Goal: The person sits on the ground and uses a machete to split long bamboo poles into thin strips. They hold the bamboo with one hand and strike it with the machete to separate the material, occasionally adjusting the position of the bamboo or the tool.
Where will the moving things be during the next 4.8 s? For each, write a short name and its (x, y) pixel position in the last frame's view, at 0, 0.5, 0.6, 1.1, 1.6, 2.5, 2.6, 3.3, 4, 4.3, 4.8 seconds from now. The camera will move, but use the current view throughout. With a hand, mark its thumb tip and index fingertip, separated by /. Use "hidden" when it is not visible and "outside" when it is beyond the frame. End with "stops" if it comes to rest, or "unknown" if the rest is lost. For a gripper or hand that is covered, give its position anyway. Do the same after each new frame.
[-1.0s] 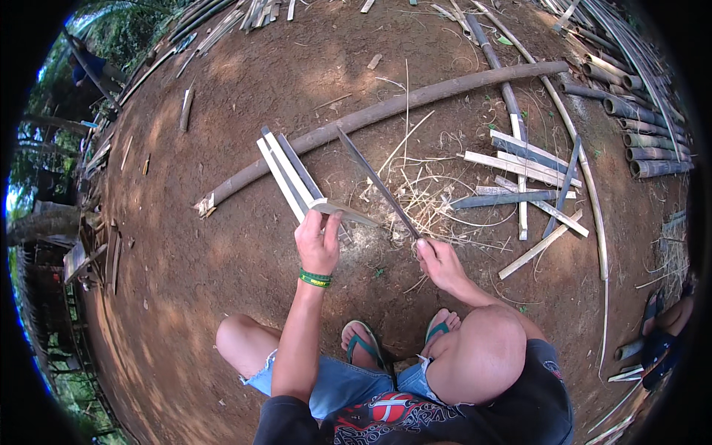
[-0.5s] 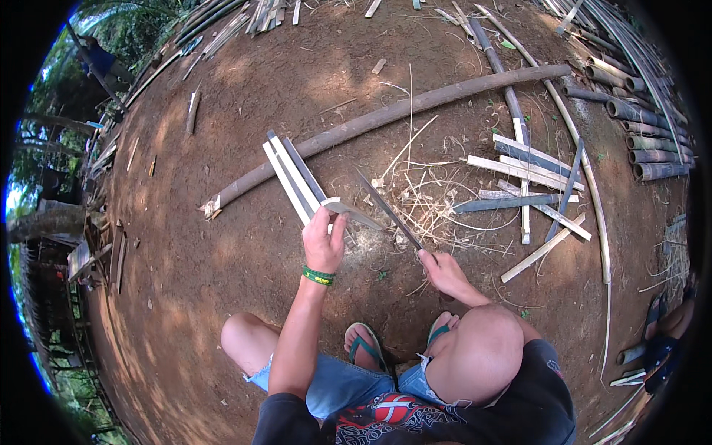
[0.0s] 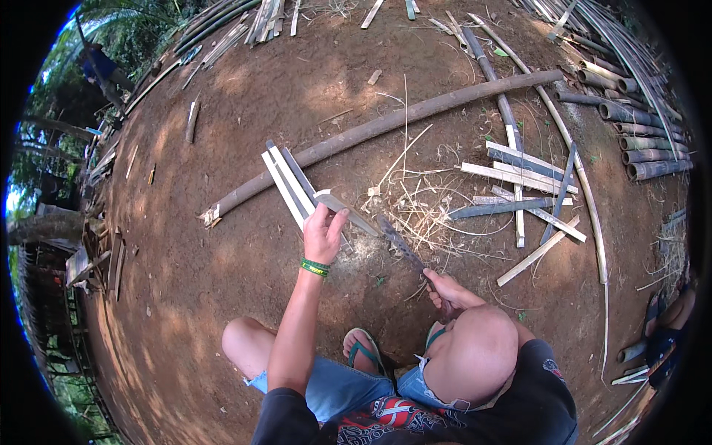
machete: (413, 259) (410, 216) (418, 206) (387, 205) (410, 166) (416, 223) (399, 257) (405, 278) (423, 242) (417, 238) (399, 272)
flat split bamboo slat: (348, 214) (340, 215) (322, 199) (368, 200) (391, 190) (393, 271) (391, 272) (389, 273) (389, 275) (389, 281) (394, 282)
left hand: (344, 211)/(339, 209) (334, 214)/(329, 210) (298, 195)/(298, 191) (345, 168)/(347, 170) (396, 260)/(399, 257) (389, 309)/(395, 316) (388, 309)/(395, 312) (385, 310)/(389, 318) (381, 308)/(391, 305) (379, 304)/(393, 303) (387, 308)/(395, 326)
right hand: (425, 269)/(430, 290) (422, 266)/(425, 277) (422, 265)/(427, 269) (393, 244)/(403, 242) (406, 213)/(410, 221) (446, 248)/(451, 248) (442, 264)/(446, 262) (449, 277)/(451, 273) (454, 259)/(463, 257) (440, 266)/(448, 263) (432, 284)/(438, 283)

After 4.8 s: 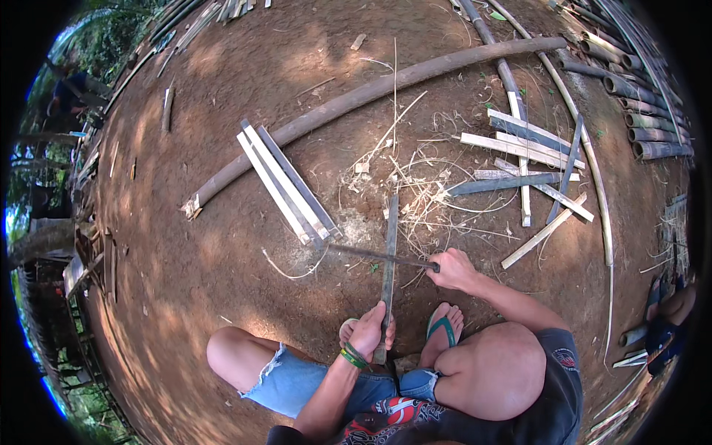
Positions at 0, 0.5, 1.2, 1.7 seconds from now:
machete: (393, 258) (414, 220) (424, 214) (397, 246)
left hand: (381, 301)/(391, 321) (378, 297)/(387, 321) (380, 299)/(391, 295) (381, 303)/(390, 297)
right hand: (429, 271)/(436, 269) (449, 246)/(455, 243) (457, 241)/(463, 241) (434, 268)/(439, 262)

